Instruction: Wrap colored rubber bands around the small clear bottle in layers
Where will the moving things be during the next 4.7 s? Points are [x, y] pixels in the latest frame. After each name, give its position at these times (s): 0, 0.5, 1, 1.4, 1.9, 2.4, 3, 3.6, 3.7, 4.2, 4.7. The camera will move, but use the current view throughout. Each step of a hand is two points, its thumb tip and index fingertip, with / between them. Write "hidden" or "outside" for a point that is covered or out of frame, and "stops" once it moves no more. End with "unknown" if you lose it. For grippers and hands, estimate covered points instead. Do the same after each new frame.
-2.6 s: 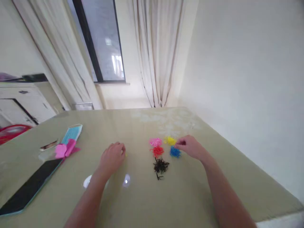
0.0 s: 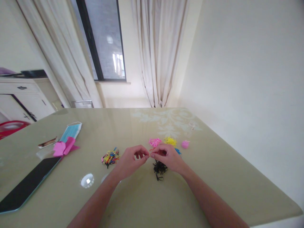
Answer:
yellow rubber band: [150, 154] [170, 141] [171, 138] hidden hidden hidden hidden hidden hidden hidden hidden
black rubber band: hidden hidden hidden [144, 148] [152, 149] [167, 141] [156, 159] hidden hidden hidden hidden
yellow rubber band: hidden hidden hidden hidden hidden hidden [148, 152] [152, 151] [162, 140] [173, 134] [170, 139]
left hand: [149, 155]/[149, 157] [118, 151]/[117, 153] [128, 141]/[128, 142] [144, 146]/[142, 146] [147, 149]/[146, 149] [121, 152]/[122, 154] [148, 152]/[146, 153] [150, 154]/[147, 153] [136, 149]/[136, 150] [117, 147]/[118, 150] [128, 140]/[129, 141]
right hand: [150, 154]/[151, 156] [171, 142]/[172, 146] [172, 136]/[172, 138] [158, 144]/[158, 145] [155, 149]/[156, 152] [169, 142]/[169, 145] [155, 157]/[157, 159] [156, 151]/[156, 152] [164, 143]/[164, 143] [174, 134]/[174, 135] [172, 138]/[171, 139]

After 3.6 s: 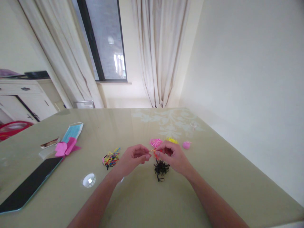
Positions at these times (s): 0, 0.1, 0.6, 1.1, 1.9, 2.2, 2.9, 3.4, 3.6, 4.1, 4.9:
yellow rubber band: [153, 152] [163, 141] [174, 135] [171, 139] hidden hidden hidden hidden hidden hidden hidden
blue rubber band: hidden hidden hidden [130, 139] [152, 151] [172, 138] [169, 145] hidden hidden hidden hidden
blue rubber band: hidden hidden hidden hidden hidden hidden [138, 143] [152, 152] [159, 146] [172, 146] hidden
left hand: [150, 155]/[148, 154] [137, 150]/[136, 151] [118, 147]/[119, 150] [129, 140]/[129, 142] [148, 150]/[148, 151] [117, 148]/[115, 147] [139, 145]/[138, 142] [153, 153]/[153, 153] [142, 145]/[143, 146] [119, 150]/[120, 152] [151, 156]/[151, 155]
right hand: [156, 151]/[157, 153] [165, 143]/[165, 144] [175, 135]/[175, 136] [173, 138]/[172, 139] [157, 149]/[157, 151] [176, 138]/[176, 139] [170, 143]/[170, 147] [152, 152]/[154, 156] [161, 145]/[161, 148] [172, 144]/[174, 147] [151, 154]/[153, 154]

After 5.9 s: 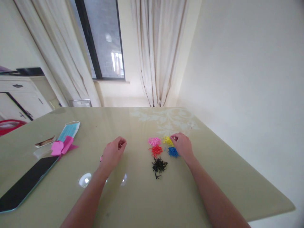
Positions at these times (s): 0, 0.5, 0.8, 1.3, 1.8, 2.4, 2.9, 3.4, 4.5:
yellow rubber band: hidden [148, 149] [150, 151] [173, 133] [169, 138] hidden hidden hidden hidden
yellow rubber band: hidden hidden hidden hidden hidden [147, 149] [157, 145] [167, 138] hidden
left hand: [126, 143]/[126, 144] [149, 149]/[146, 149] [151, 151]/[148, 152] [105, 151]/[108, 153] [118, 143]/[120, 144] [147, 151]/[147, 150] [126, 144]/[127, 145] [114, 147]/[116, 149] [147, 148]/[145, 147]
right hand: [172, 137]/[171, 139] [150, 150]/[150, 150] [151, 150]/[152, 152] [175, 132]/[174, 134] [171, 137]/[170, 139] [149, 149]/[150, 152] [159, 143]/[159, 146] [167, 136]/[167, 139] [147, 150]/[148, 152]

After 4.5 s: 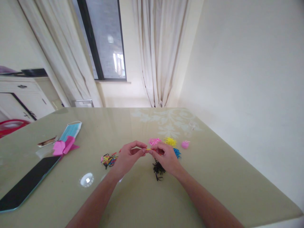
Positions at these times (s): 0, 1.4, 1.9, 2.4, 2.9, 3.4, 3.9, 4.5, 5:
yellow rubber band: [148, 149] [171, 138] hidden hidden hidden hidden hidden hidden hidden
black rubber band: hidden hidden [140, 149] [148, 153] [162, 145] [159, 160] hidden hidden hidden
red rubber band: hidden hidden hidden [147, 153] [139, 145] [145, 150] [155, 152] [158, 150] hidden
left hand: [148, 149]/[146, 148] [130, 146]/[130, 146] [140, 147]/[139, 148] [149, 153]/[148, 153] [138, 145]/[138, 146] [144, 149]/[143, 151] [140, 147]/[140, 149] [117, 149]/[118, 152] [143, 145]/[141, 146]
right hand: [148, 151]/[149, 153] [172, 137]/[171, 140] [152, 147]/[151, 148] [147, 152]/[149, 154] [163, 144]/[162, 145] [159, 161]/[161, 163] [157, 151]/[157, 154] [159, 147]/[158, 150] [150, 150]/[150, 150]

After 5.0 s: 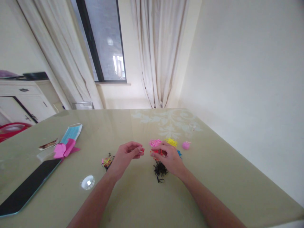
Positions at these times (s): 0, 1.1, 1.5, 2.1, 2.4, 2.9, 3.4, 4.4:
red rubber band: [143, 151] [159, 151] [157, 152] hidden hidden hidden hidden hidden
black rubber band: hidden hidden [124, 149] [150, 155] [151, 154] [163, 156] [158, 162] hidden
left hand: [143, 147]/[142, 148] [111, 152]/[113, 155] [124, 147]/[125, 148] [150, 158]/[149, 156] [149, 159]/[148, 155] [115, 161]/[117, 161] [127, 149]/[128, 151] [128, 152]/[129, 155]
right hand: [151, 152]/[151, 151] [159, 149]/[161, 151] [157, 150]/[160, 154] [150, 156]/[150, 156] [152, 154]/[153, 156] [163, 154]/[163, 156] [159, 161]/[159, 164] [155, 159]/[155, 161]

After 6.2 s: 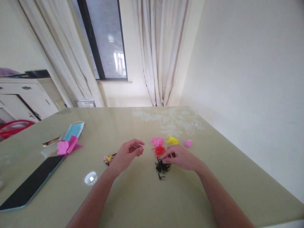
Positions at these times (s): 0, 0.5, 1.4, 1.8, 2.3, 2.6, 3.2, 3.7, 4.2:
red rubber band: hidden [152, 154] [161, 149] [160, 149] hidden hidden hidden hidden hidden
pink rubber band: hidden hidden hidden hidden [149, 158] [151, 160] [163, 141] hidden hidden
yellow rubber band: hidden hidden hidden hidden hidden hidden hidden [141, 151] [151, 152]
left hand: [144, 148]/[144, 147] [153, 154]/[151, 154] [122, 163]/[125, 162] [123, 160]/[125, 161] [150, 157]/[147, 155] [154, 164]/[149, 155] [129, 153]/[129, 156] [141, 147]/[140, 150] [152, 151]/[151, 153]
right hand: [162, 161]/[161, 163] [152, 156]/[154, 158] [163, 147]/[163, 150] [162, 146]/[163, 149] [151, 156]/[152, 156] [151, 160]/[152, 163] [165, 141]/[164, 143] [161, 149]/[157, 149] [152, 153]/[152, 156]

